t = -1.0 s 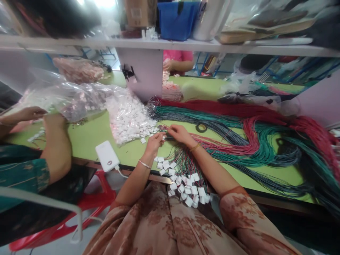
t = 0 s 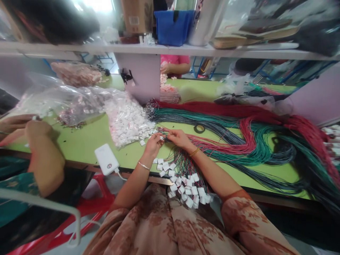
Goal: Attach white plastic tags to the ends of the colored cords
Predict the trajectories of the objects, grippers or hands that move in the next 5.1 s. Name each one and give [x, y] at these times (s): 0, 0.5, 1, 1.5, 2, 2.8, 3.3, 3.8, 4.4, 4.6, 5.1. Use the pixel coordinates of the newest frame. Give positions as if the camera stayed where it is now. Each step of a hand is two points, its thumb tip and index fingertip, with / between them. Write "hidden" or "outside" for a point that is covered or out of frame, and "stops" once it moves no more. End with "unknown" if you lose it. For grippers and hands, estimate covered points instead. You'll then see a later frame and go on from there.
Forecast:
white plastic tag: hidden hidden hidden hidden [154, 130] [153, 132] [156, 133] [159, 135] stops
left hand: [161, 135]/[160, 135] [165, 136]/[165, 137] [186, 156]/[187, 156] [155, 137]/[157, 138] [154, 126]/[152, 127] [153, 130]/[152, 131] [156, 131]/[157, 131] [159, 132]/[160, 135] [162, 133]/[162, 135] [162, 135]/[161, 136] [160, 133]/[158, 135]
right hand: [167, 136]/[170, 139] [167, 138]/[169, 141] [168, 137]/[169, 139] [170, 142]/[170, 143] [167, 145]/[168, 145] [170, 140]/[170, 141] [163, 136]/[164, 137] [164, 138]/[164, 140] [163, 139]/[164, 142] [167, 136]/[168, 139] [172, 132]/[173, 134]

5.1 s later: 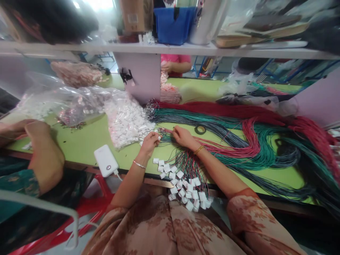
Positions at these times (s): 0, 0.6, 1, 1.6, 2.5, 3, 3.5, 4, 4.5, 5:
white plastic tag: hidden hidden [142, 144] [142, 144] [142, 144] [142, 144] [142, 144] [150, 140] [159, 136] [159, 136]
left hand: [160, 135]/[158, 136] [159, 133]/[158, 134] [161, 135]/[161, 135] [160, 136]/[161, 136] [160, 135]/[159, 134] [163, 136]/[163, 137] [195, 183]/[196, 181] [146, 144]/[147, 145] [162, 132]/[158, 134] [160, 135]/[160, 135]
right hand: [173, 133]/[173, 135] [165, 137]/[165, 138] [163, 139]/[165, 143] [172, 131]/[172, 133] [166, 138]/[167, 140] [165, 140]/[168, 143] [166, 145]/[166, 146] [164, 143]/[164, 144] [167, 137]/[167, 138] [167, 141]/[167, 142]

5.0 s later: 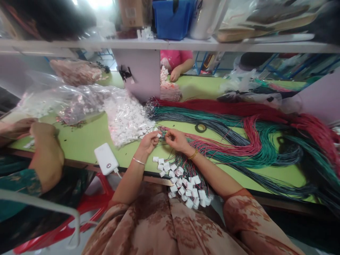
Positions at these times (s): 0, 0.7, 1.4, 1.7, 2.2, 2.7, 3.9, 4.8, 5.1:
right hand: [167, 140]/[167, 140] [165, 139]/[166, 140] [167, 136]/[168, 138] [173, 134]/[174, 136] [165, 133]/[165, 134] [166, 136]/[170, 139] [173, 126]/[172, 126] [168, 136]/[168, 137] [167, 138]/[167, 140]

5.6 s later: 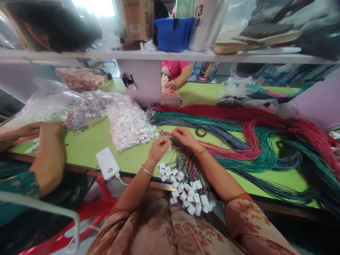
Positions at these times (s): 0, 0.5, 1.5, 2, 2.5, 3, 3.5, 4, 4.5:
left hand: [173, 145]/[171, 148] [153, 140]/[154, 142] [162, 134]/[160, 137] [162, 133]/[161, 142] [164, 135]/[161, 143] [165, 137]/[161, 144] [163, 142]/[159, 145] [161, 136]/[159, 137] [162, 135]/[161, 138]
right hand: [171, 136]/[172, 140] [164, 147]/[163, 147] [168, 139]/[170, 142] [166, 142]/[168, 145] [166, 140]/[168, 144] [163, 145]/[166, 148] [168, 144]/[167, 145] [167, 137]/[167, 138] [168, 141]/[168, 142]

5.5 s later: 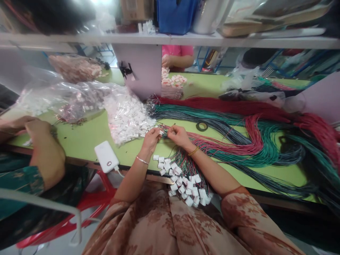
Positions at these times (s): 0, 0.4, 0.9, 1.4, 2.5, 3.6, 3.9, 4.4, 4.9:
white plastic tag: hidden hidden hidden hidden hidden [149, 144] [150, 143] [156, 134] [162, 130]
left hand: [162, 129]/[161, 130] [163, 130]/[162, 131] [164, 130]/[163, 133] [164, 131]/[162, 132] [162, 130]/[161, 131] [186, 174]/[189, 170] [157, 146]/[158, 143] [158, 136]/[157, 137] [164, 125]/[165, 127]
right hand: [169, 134]/[170, 135] [169, 135]/[169, 136] [166, 136]/[168, 139] [174, 128]/[174, 129] [169, 133]/[170, 134] [165, 141]/[165, 142] [164, 141]/[164, 141] [166, 133]/[167, 134] [168, 133]/[169, 134]

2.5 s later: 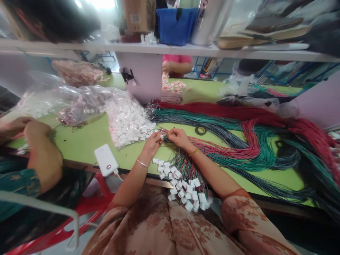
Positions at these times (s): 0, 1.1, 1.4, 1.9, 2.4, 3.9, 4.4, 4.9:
white plastic tag: hidden [149, 147] [149, 147] [156, 137] [162, 134] [159, 137] [160, 135] [161, 134]
left hand: [162, 134]/[161, 135] [186, 177]/[188, 174] [156, 149]/[158, 147] [158, 139]/[157, 140] [164, 129]/[165, 130] [162, 138]/[158, 142] [162, 132]/[160, 134] [162, 131]/[161, 133]
right hand: [169, 136]/[169, 138] [165, 145]/[165, 146] [164, 145]/[163, 145] [166, 137]/[166, 138] [167, 136]/[169, 138] [167, 140]/[167, 141] [164, 132]/[166, 134] [167, 135]/[170, 138]

